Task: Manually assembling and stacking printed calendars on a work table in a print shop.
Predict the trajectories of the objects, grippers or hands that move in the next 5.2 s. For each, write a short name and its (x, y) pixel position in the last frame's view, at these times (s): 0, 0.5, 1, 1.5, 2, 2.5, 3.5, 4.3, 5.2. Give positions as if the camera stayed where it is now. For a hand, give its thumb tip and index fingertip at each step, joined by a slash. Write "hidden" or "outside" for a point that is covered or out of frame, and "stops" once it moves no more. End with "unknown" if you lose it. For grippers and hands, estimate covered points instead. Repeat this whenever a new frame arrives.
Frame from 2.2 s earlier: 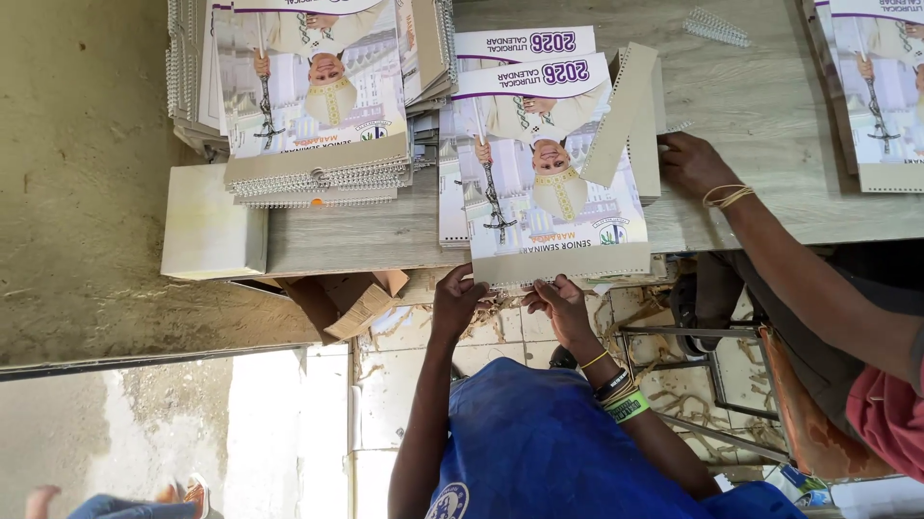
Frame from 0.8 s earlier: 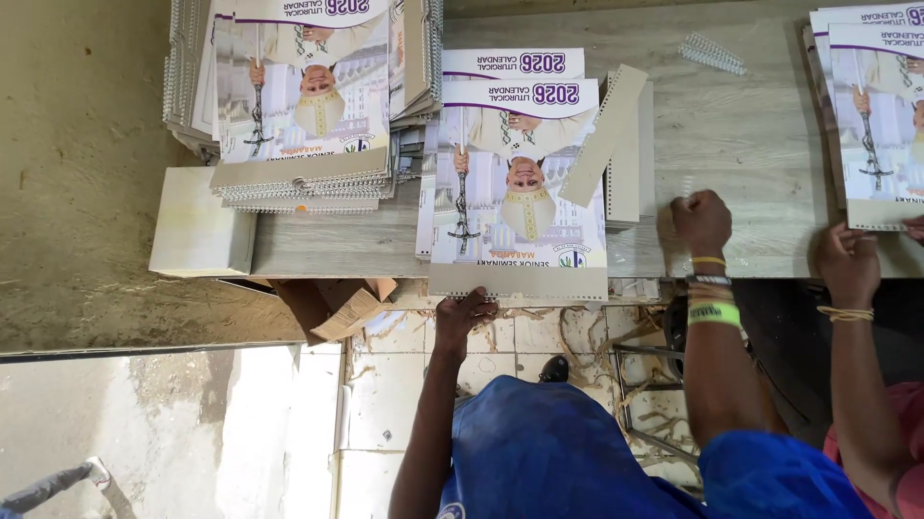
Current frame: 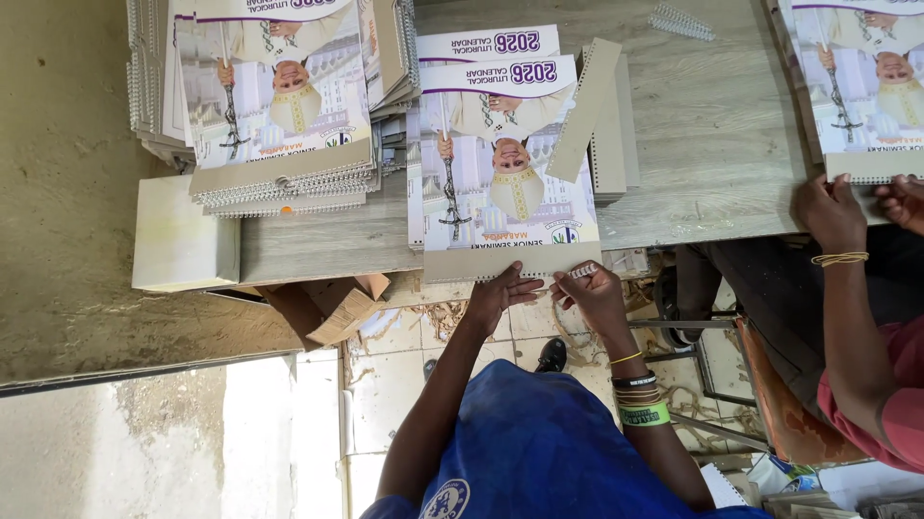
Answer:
2026 liturgical calendar: (507, 170) (507, 169) (507, 170) (505, 168) (491, 169) (497, 167) (509, 257) (293, 96) (276, 78)
white binding wire piece: (577, 272) (582, 269) (572, 272) (566, 272) (549, 272) (553, 271) hidden hidden hidden
left hand: (520, 264)/(527, 265) (519, 262)/(525, 265) (520, 264)/(524, 265) (531, 270)/(530, 276) (517, 266)/(513, 280) (519, 268)/(515, 279) (348, 290)/(302, 337) (197, 188)/(218, 187) (365, 194)/(368, 212)
right hand: (556, 274)/(566, 280) (557, 273)/(564, 280) (551, 272)/(562, 279) (546, 271)/(544, 284) (581, 263)/(574, 268) (567, 257)/(562, 278) (619, 368)/(585, 370) (326, 174)/(320, 199) (368, 246)/(382, 271)

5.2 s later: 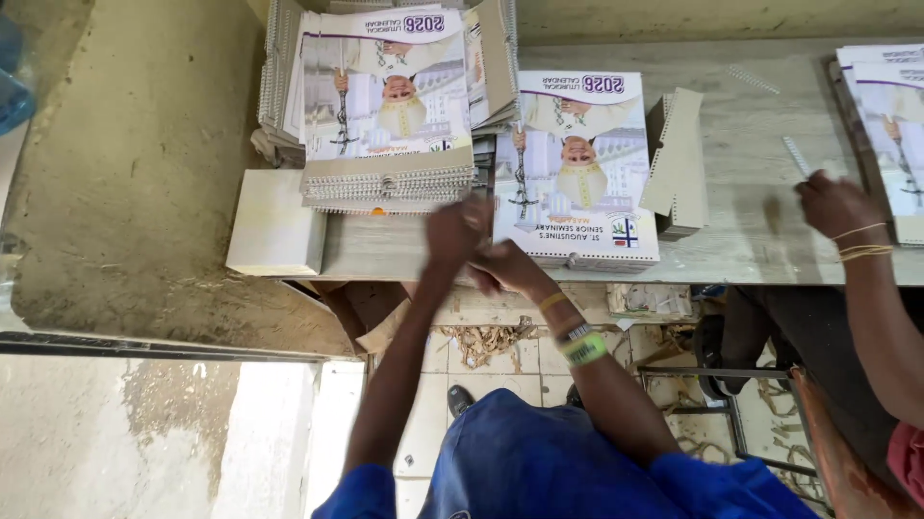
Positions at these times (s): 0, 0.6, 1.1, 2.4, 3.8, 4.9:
2026 liturgical calendar: (576, 166) (576, 166) (589, 171) (644, 222) (591, 184) (591, 185)
left hand: (477, 202)/(472, 220) (601, 270)/(606, 252) (596, 261)/(598, 252) (577, 236)/(577, 244) (518, 272)/(519, 278) (519, 271)/(523, 277)
right hand: (473, 250)/(481, 274) (665, 213)/(658, 196) (716, 225)/(703, 211) (726, 240)/(720, 223) (685, 198)/(682, 192) (718, 208)/(693, 185)

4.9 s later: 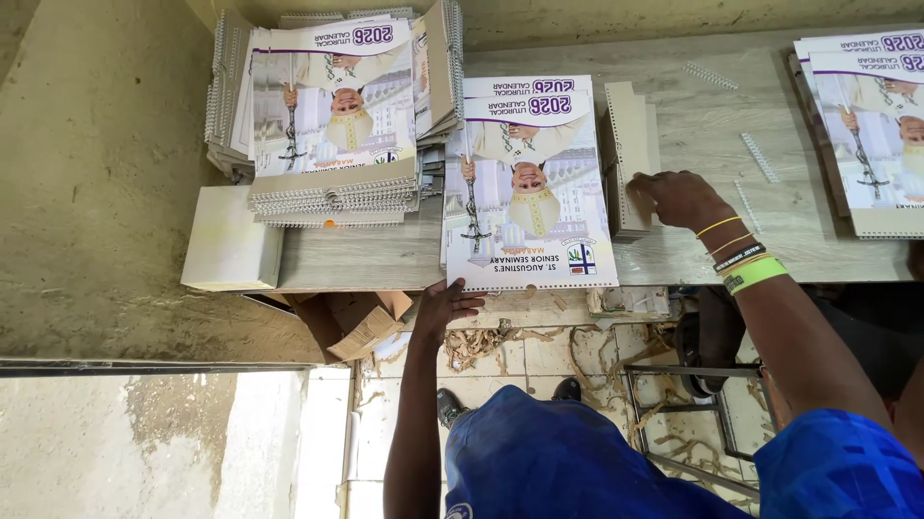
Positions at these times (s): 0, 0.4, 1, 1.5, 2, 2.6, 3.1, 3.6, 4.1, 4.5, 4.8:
grey punched cardboard strip: (630, 148) (628, 151) (572, 234) (543, 278) (524, 274) (532, 281) (541, 273) stops
white binding wire piece: (746, 205) (746, 205) (746, 205) (746, 205) (746, 205) (636, 245) (522, 287) (497, 289) (480, 312) (483, 295) (497, 285)
right hand: (663, 205)/(638, 183) (663, 209)/(636, 184) (644, 278)/(623, 255) (622, 275)/(613, 268) (606, 269)/(596, 264) (714, 207)/(724, 229) (496, 295)/(494, 297) (480, 294)/(481, 295) (471, 295)/(461, 290) (472, 298)/(474, 298) (475, 288)/(503, 290)

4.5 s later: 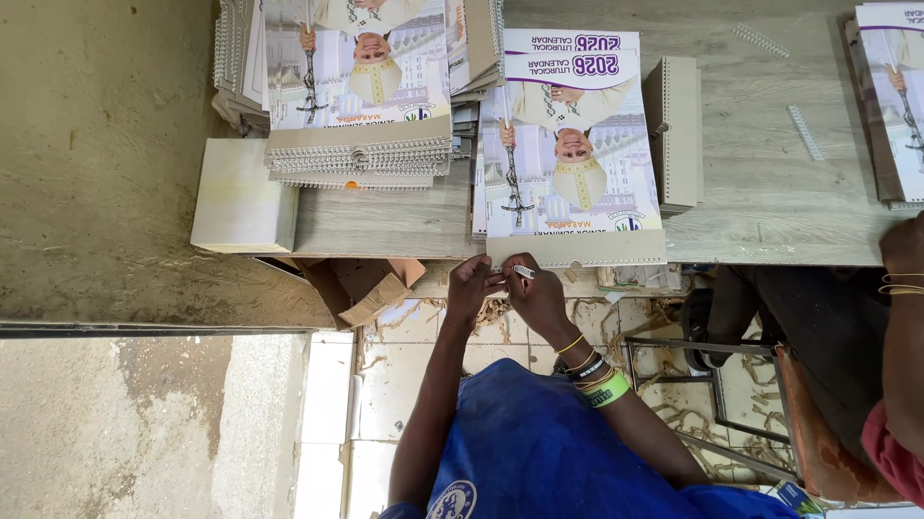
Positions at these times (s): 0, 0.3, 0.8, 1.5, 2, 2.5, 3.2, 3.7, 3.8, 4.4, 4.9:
white binding wire piece: (523, 271) (541, 261) (523, 268) (528, 270) hidden hidden hidden hidden hidden hidden hidden
white binding wire piece: (804, 133) (804, 133) (804, 133) (804, 133) (804, 133) (756, 125) (708, 136) (734, 116) (792, 103) (773, 108) (750, 151)
left hand: (487, 260)/(496, 257) (502, 266)/(500, 257) (504, 267)/(502, 261) (507, 255)/(505, 260) (532, 255)/(532, 267) (537, 256)/(535, 266) (544, 258)/(543, 266) (546, 254)/(540, 270) (547, 256)/(545, 266) stops
right hand: (507, 272)/(509, 273) (514, 263)/(540, 265) (532, 265)/(530, 269) (565, 252)/(562, 280) (630, 257)/(626, 265) (754, 145)/(757, 145) (752, 175)/(775, 142) (738, 130)/(741, 123) (792, 103)/(801, 96) (773, 139)/(778, 138) (754, 146)/(758, 158)

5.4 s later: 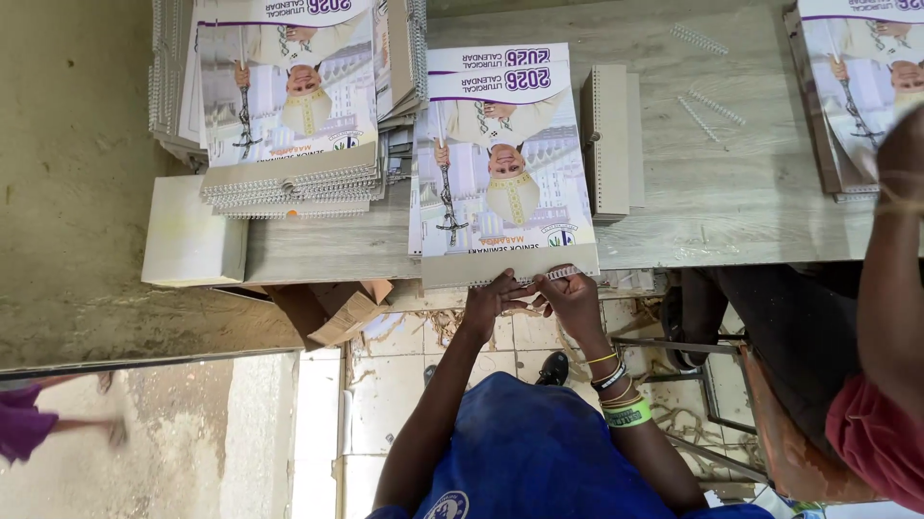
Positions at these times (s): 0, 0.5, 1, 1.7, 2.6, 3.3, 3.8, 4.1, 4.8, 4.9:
2026 liturgical calendar: (504, 174) (506, 176) (503, 176) (518, 180) (275, 80) (285, 87) stops
2026 liturgical calendar: (498, 56) (498, 56) (498, 56) (498, 56) (498, 56) (498, 56) (492, 118) (513, 167) (500, 188) (506, 191)
grey punched cardboard strip: (510, 267) (510, 265) (508, 265) (512, 274) (280, 157) (284, 167) stops
left hand: (512, 271)/(516, 279) (528, 283)/(524, 287) (526, 281)/(522, 282) (466, 287)/(464, 287) (226, 162)/(232, 182) (520, 248)/(517, 244) (478, 195)/(483, 190) (478, 211)/(479, 210) (510, 283)/(523, 269) (519, 294)/(531, 280)
right hand: (538, 281)/(546, 289) (536, 275)/(542, 286) (582, 263)/(580, 275) (573, 285)/(553, 316) (325, 143)/(328, 168) (516, 308)/(510, 311) (576, 234)/(546, 232) (558, 233)/(541, 213) (603, 211)/(602, 198) (603, 204)/(601, 183)

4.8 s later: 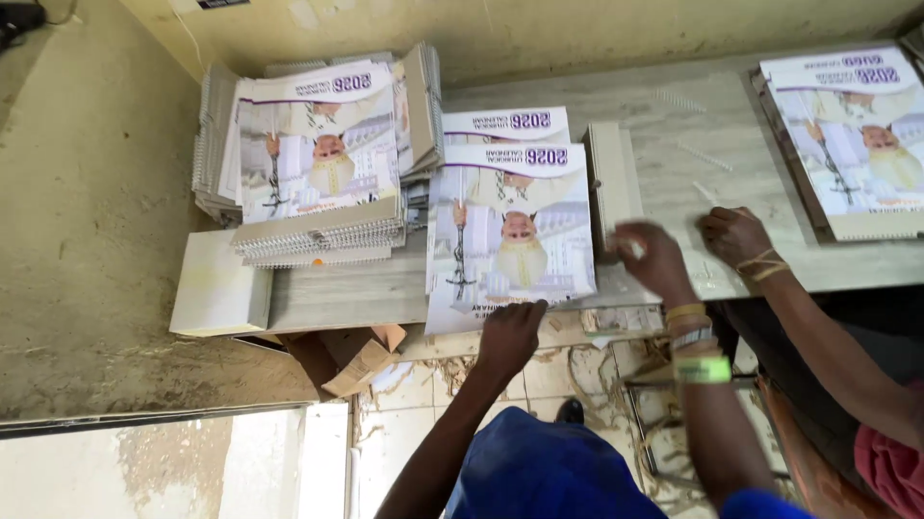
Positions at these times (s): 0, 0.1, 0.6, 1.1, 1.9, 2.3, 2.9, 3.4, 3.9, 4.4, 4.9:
grey punched cardboard strip: (612, 180) (612, 180) (610, 180) (567, 231) (575, 238) (577, 261) (539, 325) stops
white binding wire piece: hidden hidden (675, 99) (675, 99) (675, 99) (675, 99) (675, 99) (675, 99) (675, 99) (671, 83) (647, 126)
left hand: (528, 323)/(540, 309) (537, 334)/(548, 319) (551, 336)/(559, 322) (454, 327)/(435, 332) (459, 330)/(467, 327) (455, 327)/(468, 328) (454, 335)/(462, 337) (458, 339)/(466, 331) (458, 333)/(463, 327) stops
right hand: (612, 251)/(609, 239) (610, 245)/(606, 226) (620, 239)/(604, 236) (633, 278)/(616, 272) (639, 296)/(629, 309) (648, 288)/(643, 292) (621, 319)/(609, 314) (619, 313)/(611, 319) (682, 146)/(686, 134) (664, 120)/(672, 110) (659, 136)/(657, 133)

